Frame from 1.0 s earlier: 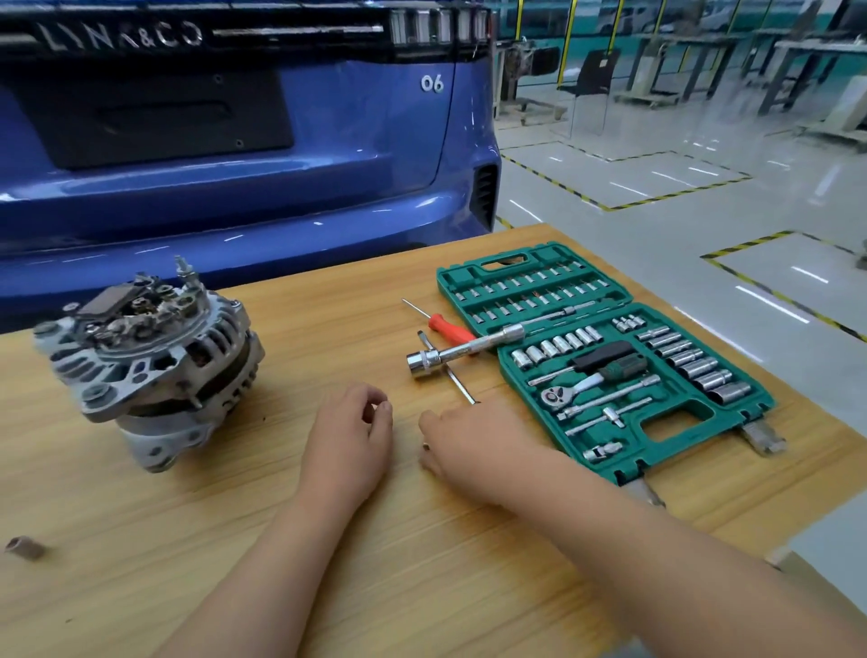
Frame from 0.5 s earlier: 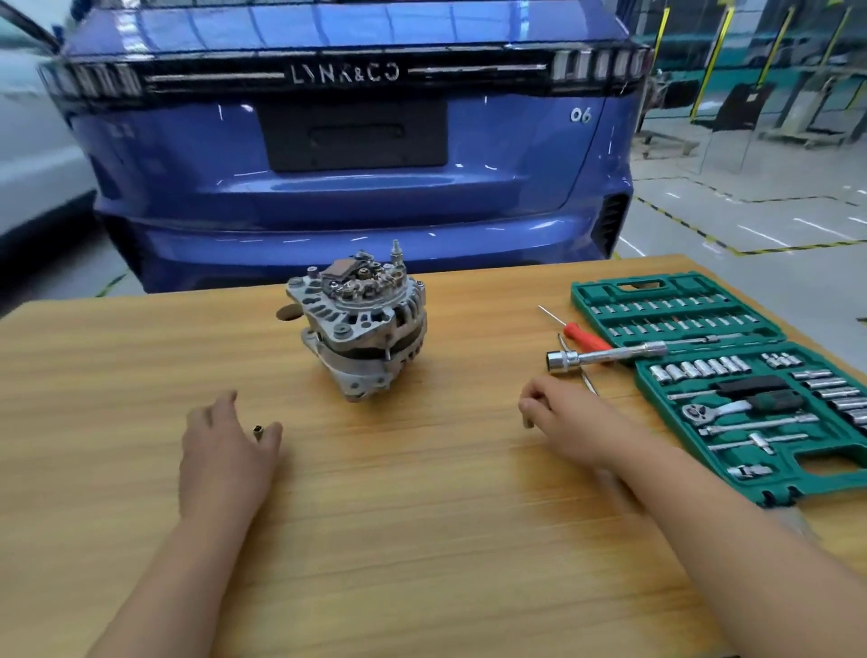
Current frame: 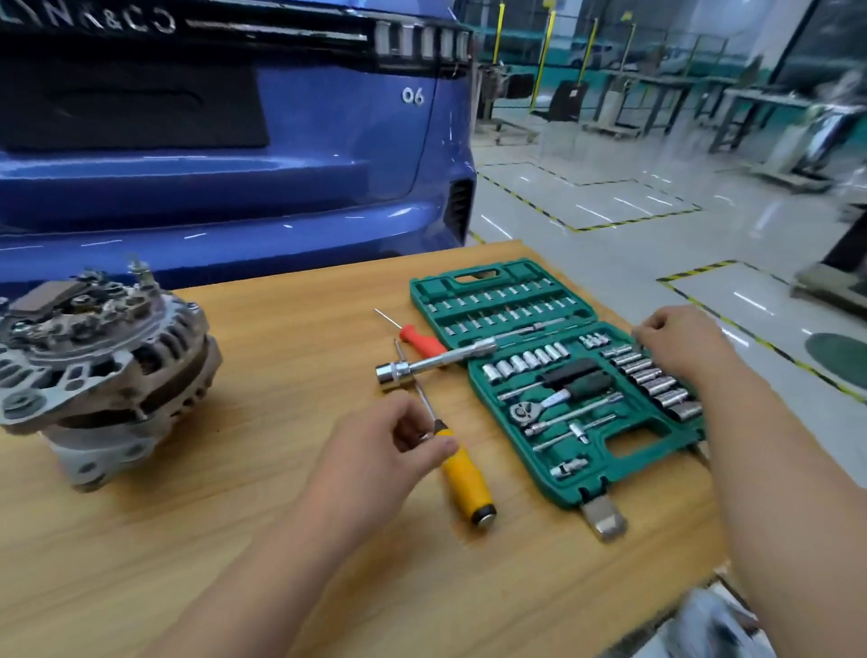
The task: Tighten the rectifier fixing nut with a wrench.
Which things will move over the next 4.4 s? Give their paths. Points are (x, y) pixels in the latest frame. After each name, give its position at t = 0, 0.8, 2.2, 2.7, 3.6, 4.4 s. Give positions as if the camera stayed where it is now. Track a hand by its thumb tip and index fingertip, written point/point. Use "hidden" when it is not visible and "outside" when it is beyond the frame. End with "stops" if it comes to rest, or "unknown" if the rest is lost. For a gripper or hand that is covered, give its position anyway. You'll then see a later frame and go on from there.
small chrome socket: (461, 394) (584, 322) hidden hidden hidden hidden
chrome L-shaped socket wrench: (436, 362) (436, 362) (445, 357) (385, 394) (420, 421) (402, 387)
yellow-handled screwdriver: (451, 457) (451, 457) (451, 457) (451, 457) (385, 491) (390, 437)
left hand: (454, 442)/(427, 441) (553, 329)/(560, 325) (438, 362)/(431, 348) (366, 385)/(379, 373) (369, 411)/(358, 406) (350, 400)/(353, 388)
right hand: (635, 332)/(644, 350) (580, 324)/(578, 310) (583, 339)/(571, 328) (404, 449)/(419, 421) (408, 434)/(432, 432) (399, 390)/(411, 385)

